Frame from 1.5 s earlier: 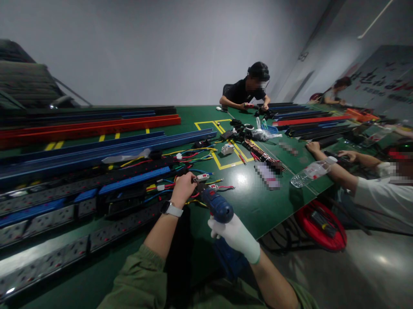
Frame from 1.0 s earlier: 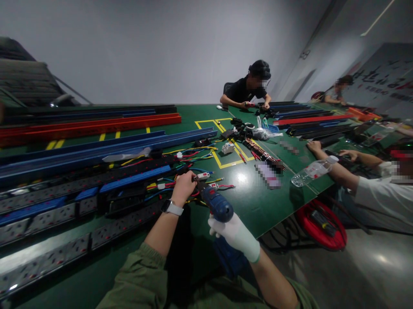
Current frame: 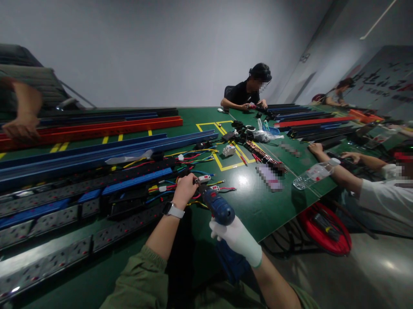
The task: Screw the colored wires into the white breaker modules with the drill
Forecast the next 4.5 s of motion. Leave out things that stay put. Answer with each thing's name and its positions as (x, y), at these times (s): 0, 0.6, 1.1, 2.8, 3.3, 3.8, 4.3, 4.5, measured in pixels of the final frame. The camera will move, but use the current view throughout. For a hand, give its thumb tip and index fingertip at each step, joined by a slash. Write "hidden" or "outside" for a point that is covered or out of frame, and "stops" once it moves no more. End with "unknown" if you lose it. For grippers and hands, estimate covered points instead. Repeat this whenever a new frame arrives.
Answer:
blue cordless drill: (221, 209) (220, 210) (221, 209) (245, 144) (239, 143) (233, 143) stops
right hand: (211, 223)/(213, 224) (212, 223)/(213, 223) (212, 223)/(213, 223) (235, 154)/(235, 158) unknown

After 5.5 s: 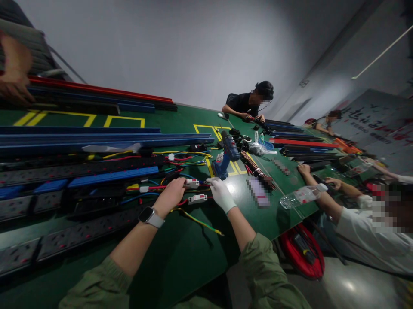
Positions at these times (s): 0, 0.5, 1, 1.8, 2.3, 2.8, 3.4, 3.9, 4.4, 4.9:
blue cordless drill: (229, 152) (229, 152) (233, 154) (234, 210) stops
right hand: (212, 185)/(205, 180) (228, 168)/(231, 159) (226, 156)/(226, 159) (225, 217)/(223, 209) (222, 219)/(220, 205) (222, 217)/(219, 209) (222, 216)/(220, 206) (221, 216)/(220, 203) stops

